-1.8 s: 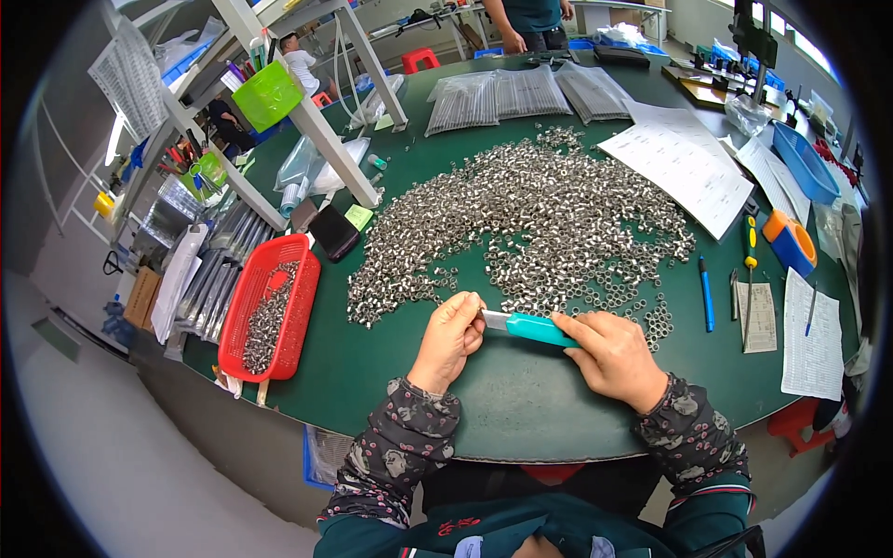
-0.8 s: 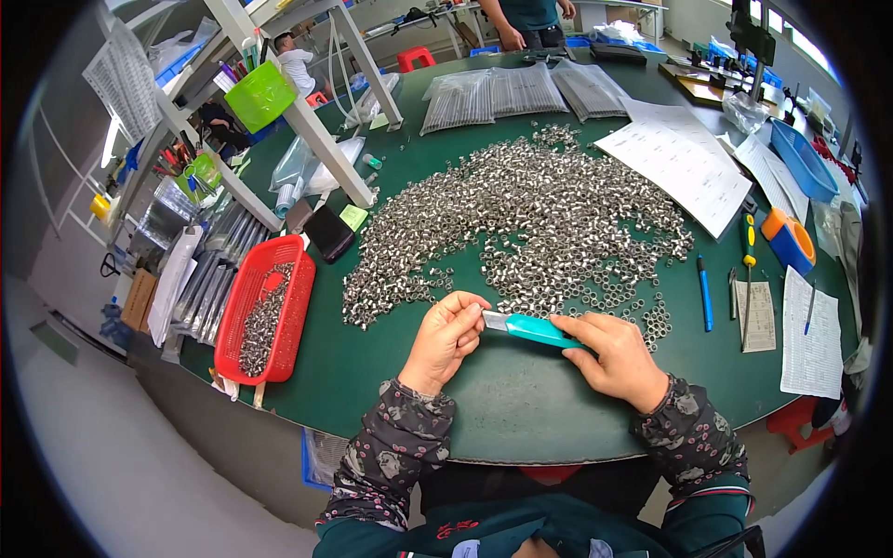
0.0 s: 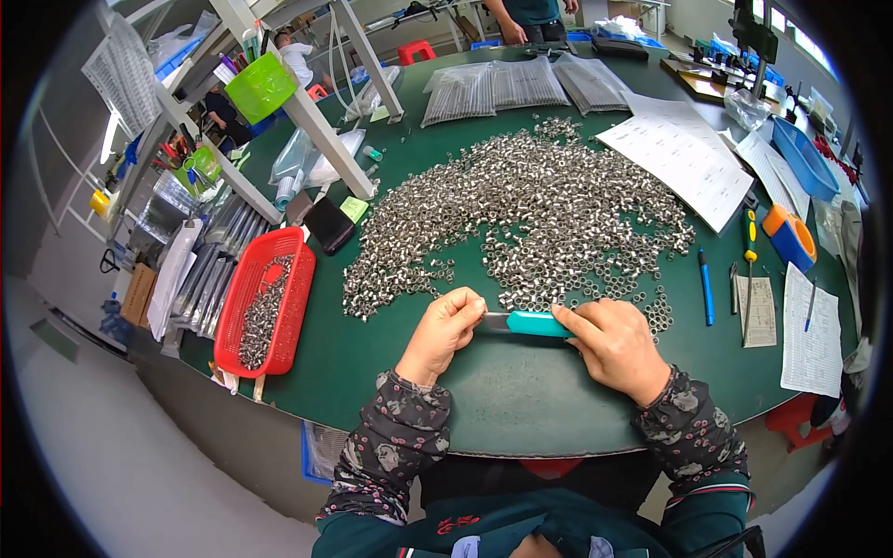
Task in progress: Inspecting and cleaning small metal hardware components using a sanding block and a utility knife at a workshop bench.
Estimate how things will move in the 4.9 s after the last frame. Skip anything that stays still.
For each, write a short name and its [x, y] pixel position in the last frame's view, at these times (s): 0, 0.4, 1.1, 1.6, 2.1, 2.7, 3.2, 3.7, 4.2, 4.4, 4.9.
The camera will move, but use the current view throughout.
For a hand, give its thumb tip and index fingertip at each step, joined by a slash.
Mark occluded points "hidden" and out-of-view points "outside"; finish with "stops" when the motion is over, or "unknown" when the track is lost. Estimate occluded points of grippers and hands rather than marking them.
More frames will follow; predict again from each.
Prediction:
small metal ring: [483, 312] [481, 314] [479, 295] [480, 295] [482, 298] [481, 304] [482, 308] [478, 303] [474, 297] [473, 291] [480, 297]
left hand: [479, 301]/[481, 313] [479, 298]/[480, 315] [468, 290]/[479, 289] [466, 291]/[478, 285] [472, 292]/[482, 292] [474, 293]/[483, 303] [478, 292]/[482, 309] [481, 298]/[477, 318] [463, 289]/[474, 295] [464, 289]/[470, 285] [471, 296]/[475, 290]

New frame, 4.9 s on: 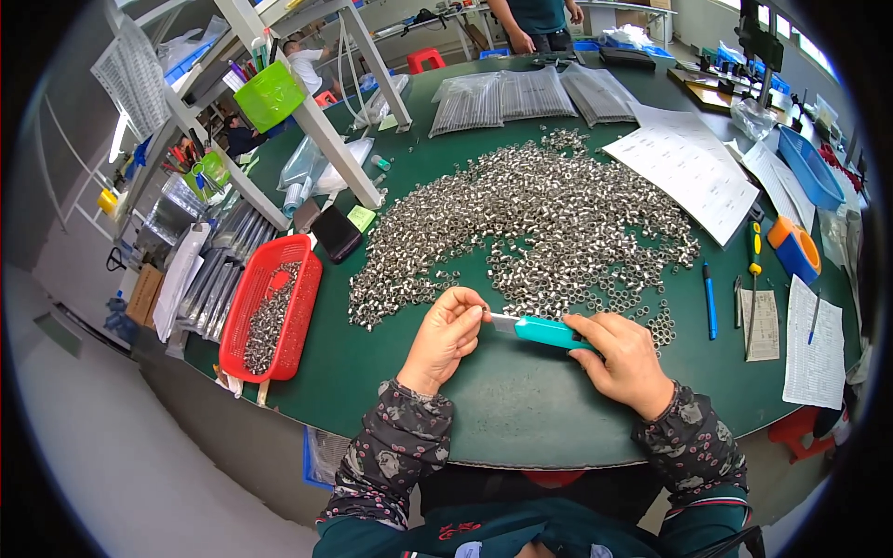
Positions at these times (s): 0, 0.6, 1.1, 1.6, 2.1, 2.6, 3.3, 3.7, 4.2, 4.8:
teal utility knife: [547, 332] [545, 332] [543, 335] [527, 358] [522, 387] [539, 343] [543, 341] [545, 336] [547, 329] [540, 332]
small metal ring: hidden hidden hidden hidden hidden [456, 292] [461, 291] [461, 292] [470, 294] [481, 305]
left hand: [475, 308]/[479, 302] [479, 309]/[483, 299] [477, 309]/[483, 308] [438, 296]/[447, 297] [428, 291]/[431, 285] [447, 291]/[454, 287] [455, 295]/[460, 287] [453, 294]/[459, 288] [459, 295]/[468, 289] [474, 303]/[484, 298]
right hand: [579, 353]/[573, 319] [573, 357]/[569, 324] [570, 358]/[567, 328] [567, 368]/[559, 337] [565, 386]/[539, 361] [583, 360]/[562, 334] [581, 355]/[566, 331] unknown

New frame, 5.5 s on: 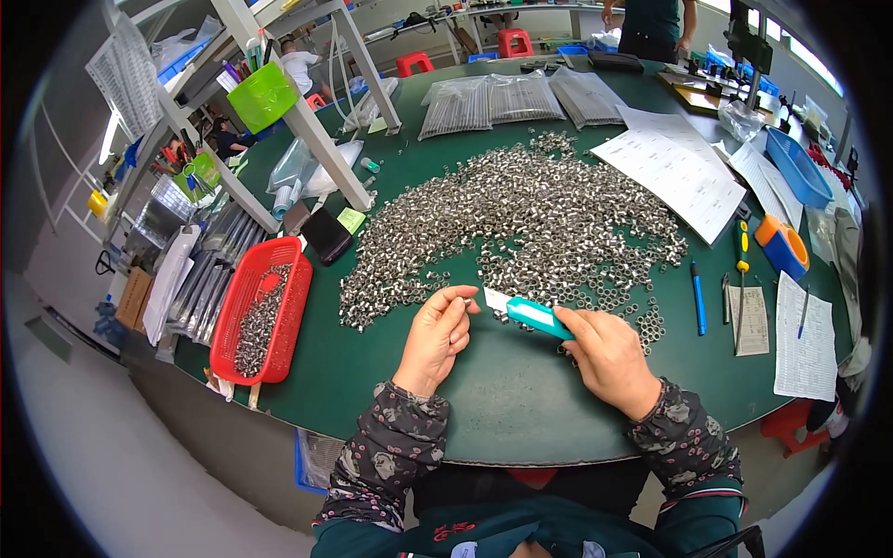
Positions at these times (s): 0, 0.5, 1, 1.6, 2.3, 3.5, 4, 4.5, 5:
teal utility knife: [537, 317] [531, 328] [539, 314] [530, 330] [549, 300] [540, 317] [533, 326] [532, 328] [537, 317]
right hand: [568, 349]/[560, 313] [561, 356]/[555, 322] [568, 347]/[560, 313] [561, 357]/[551, 326] [578, 332]/[573, 295] [571, 346]/[564, 310] [562, 354]/[554, 320] [563, 354]/[553, 322] [570, 349]/[561, 312]

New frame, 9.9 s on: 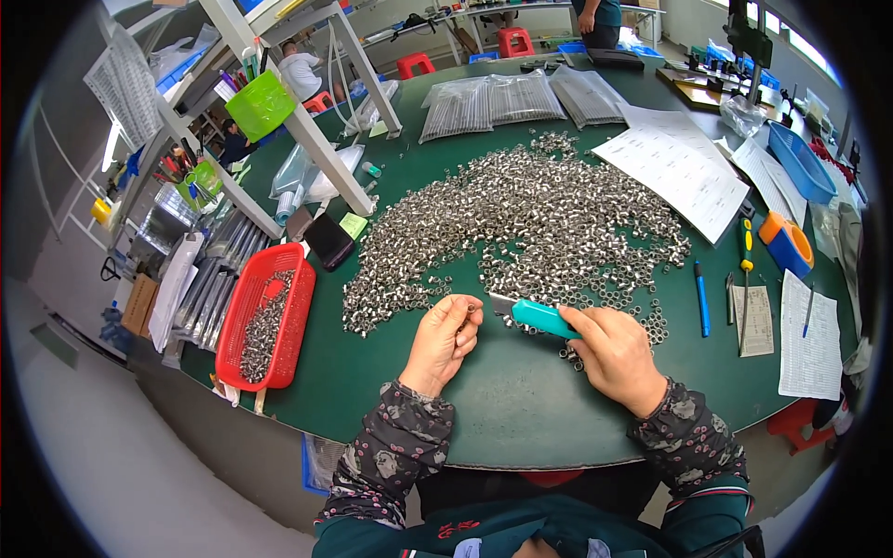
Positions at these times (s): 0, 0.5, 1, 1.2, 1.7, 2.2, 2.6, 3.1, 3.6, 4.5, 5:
teal utility knife: [543, 318] [540, 324] [538, 324] [537, 326] [536, 330] [556, 298] [550, 304] [538, 325] stops
left hand: [459, 298]/[475, 306] [462, 302]/[476, 295] [465, 303]/[473, 298] [466, 303]/[475, 299] [466, 303]/[478, 303] [476, 307]/[479, 310] [490, 318]/[487, 307] [463, 306]/[466, 296] [478, 312]/[483, 306] [466, 303]/[478, 290] [469, 304]/[478, 296]
right hand: [577, 346]/[566, 312] [574, 350]/[563, 316] [572, 351]/[562, 317] [570, 353]/[562, 318] [569, 357]/[559, 325] [590, 329]/[585, 292] [583, 335]/[579, 297] [571, 352]/[561, 319] [569, 354]/[558, 325] [573, 348]/[565, 312] [570, 352]/[561, 319]

